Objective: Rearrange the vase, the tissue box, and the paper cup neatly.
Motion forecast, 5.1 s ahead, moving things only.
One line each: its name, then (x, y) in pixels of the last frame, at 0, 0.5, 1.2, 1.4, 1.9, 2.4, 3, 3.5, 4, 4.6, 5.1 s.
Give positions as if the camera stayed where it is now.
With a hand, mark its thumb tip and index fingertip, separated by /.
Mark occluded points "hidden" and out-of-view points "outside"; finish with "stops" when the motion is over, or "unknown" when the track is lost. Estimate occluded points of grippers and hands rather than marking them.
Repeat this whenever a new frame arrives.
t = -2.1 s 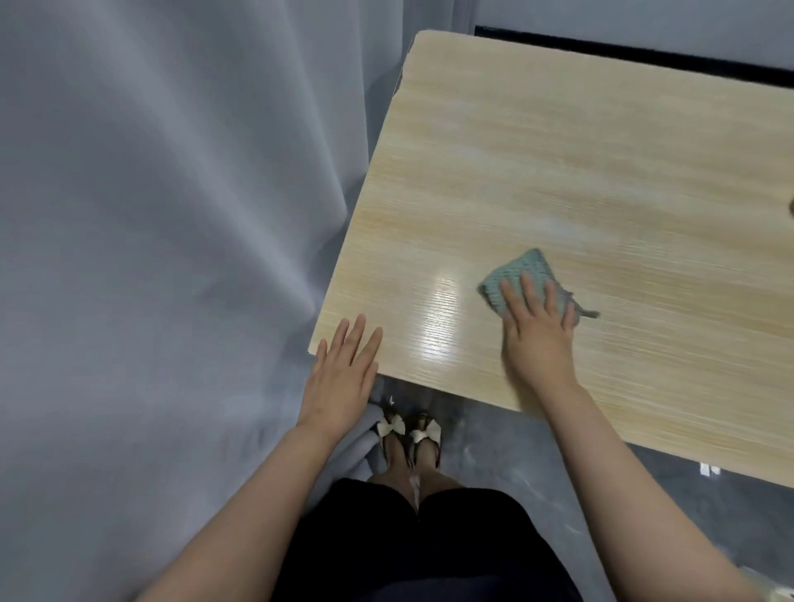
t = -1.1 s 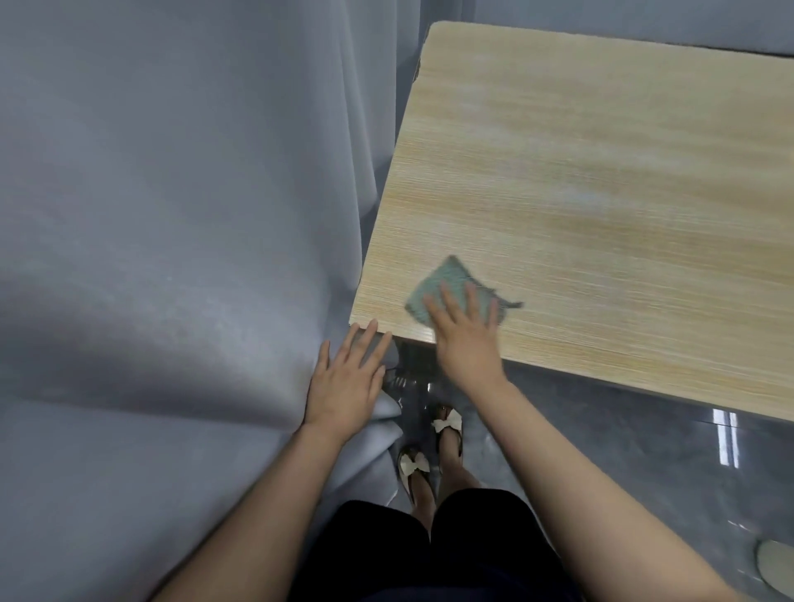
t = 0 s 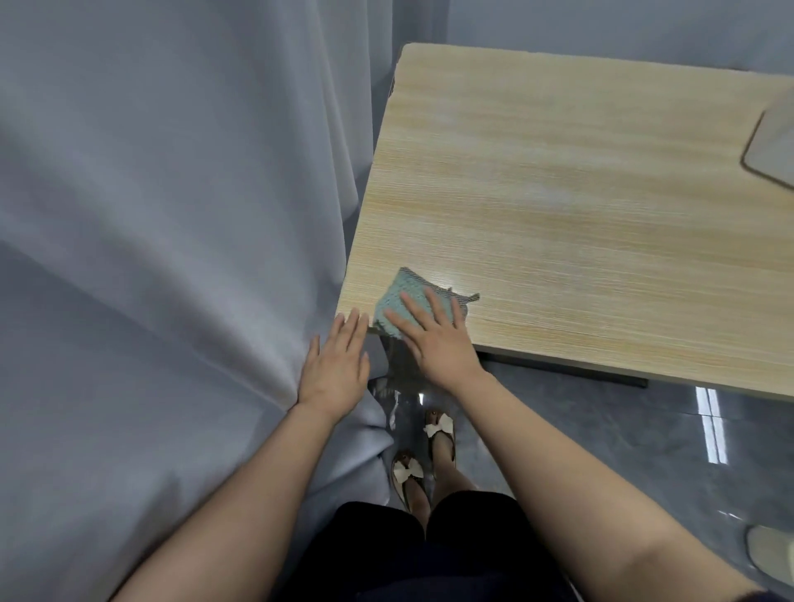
green knitted cloth: (416, 303) (528, 320) (539, 335) (630, 312) outside hidden outside outside outside outside outside
left hand: (364, 347)/(360, 306) (409, 347)/(411, 310) (519, 319)/(514, 312) (611, 282)/(620, 275) outside unknown
right hand: (405, 335)/(391, 316) (510, 336)/(504, 313) (560, 316)/(563, 308) (662, 306)/(673, 300) outside unknown

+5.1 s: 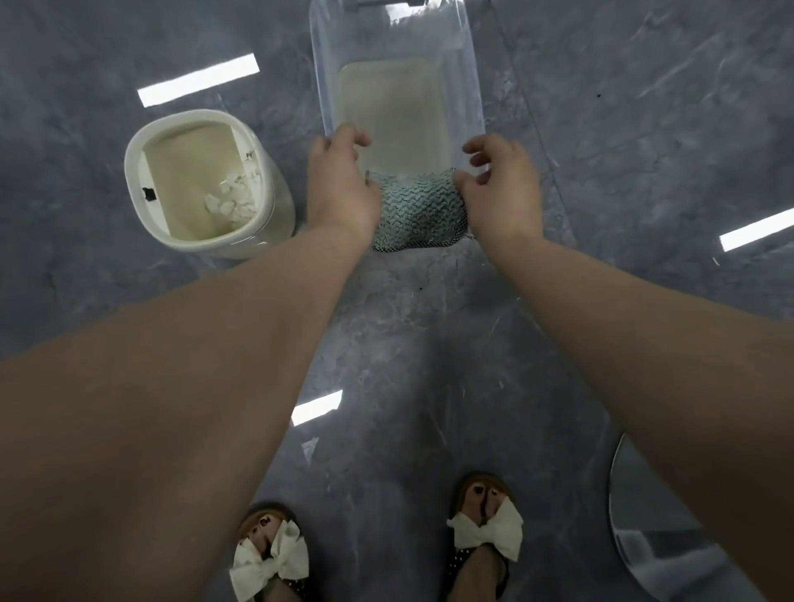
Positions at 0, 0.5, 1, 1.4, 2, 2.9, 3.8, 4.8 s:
left hand: (368, 176)/(369, 144) (393, 203)/(398, 167) outside unknown
right hand: (457, 166)/(462, 146) (438, 212)/(444, 169) outside unknown

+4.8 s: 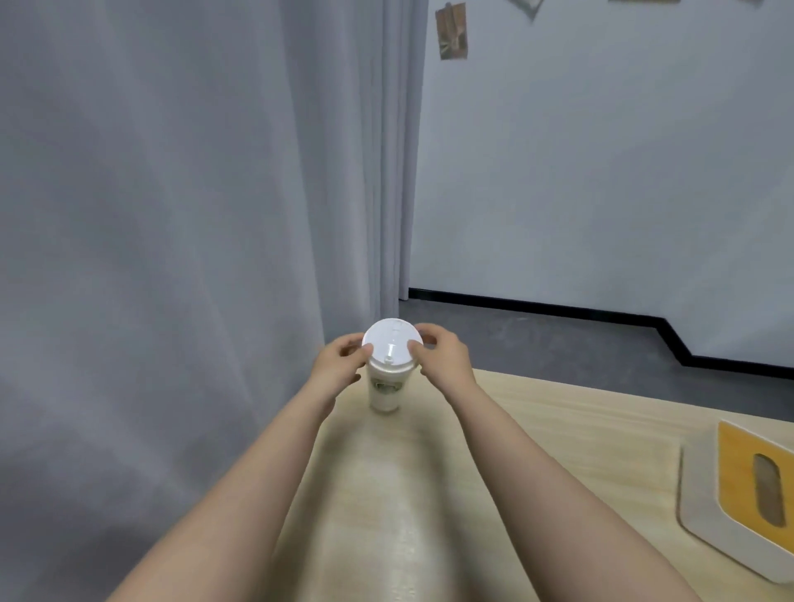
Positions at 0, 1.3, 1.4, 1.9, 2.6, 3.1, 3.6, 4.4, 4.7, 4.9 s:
white lidded paper cup: (390, 370) (360, 344) (359, 340) (353, 349) stops
glass vase of roses: outside outside outside outside outside outside outside (661, 308) (496, 308) (453, 310)
left hand: (370, 344)/(371, 337) (339, 318)/(321, 309) (347, 317)/(332, 301) (580, 441)/(576, 404) outside outside outside (651, 427)/(606, 369) (496, 400)/(460, 355) (449, 396)/(430, 361)
right hand: (413, 343)/(408, 331) (389, 322)/(404, 312) (413, 330)/(429, 319) (659, 466)/(671, 446) outside outside outside (626, 398)/(647, 364) (485, 385)/(506, 354) (443, 384)/(466, 353)

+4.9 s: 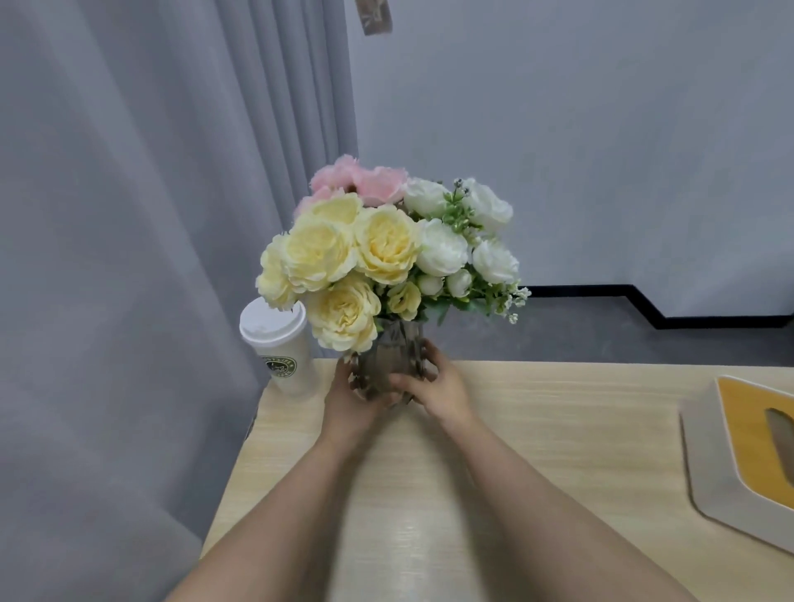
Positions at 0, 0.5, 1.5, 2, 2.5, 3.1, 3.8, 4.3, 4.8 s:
glass vase of roses: (387, 288) (363, 296) (358, 300) stops
white tissue box with wooden lid: (747, 459) (747, 459) (747, 459) (747, 459) (768, 462) (554, 454) (324, 500) stops
left hand: (401, 397)/(371, 357) (379, 401)/(346, 356) (442, 440)/(416, 424) (763, 467)/(705, 435) (776, 499)/(757, 461) (562, 527)/(520, 472) (269, 583)/(261, 524) (269, 578)/(256, 517) (347, 601)/(358, 538)
right hand: (388, 382)/(416, 341) (369, 384)/(395, 349) (485, 403)/(509, 365) outside outside (639, 507)/(622, 452) (347, 558)/(371, 489) (339, 561)/(361, 493) (324, 452)/(328, 411)

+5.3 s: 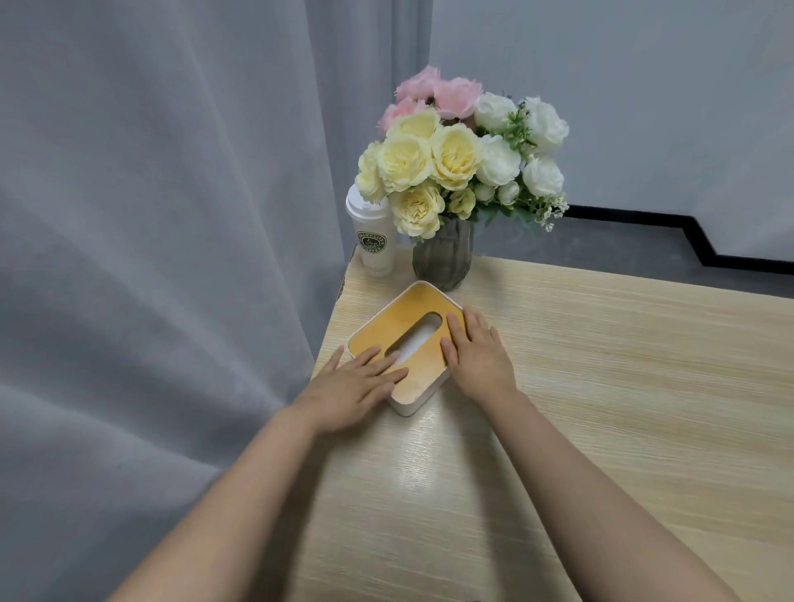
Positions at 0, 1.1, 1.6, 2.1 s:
white tissue box with wooden lid: (408, 346) (402, 326) (404, 320) (404, 317)
left hand: (393, 385)/(409, 365) (372, 344)/(364, 308) (381, 339)/(367, 306) (379, 334)/(368, 302)
right hand: (446, 335)/(454, 308) (417, 351)/(449, 312) (421, 345)/(452, 306) (419, 342)/(453, 306)

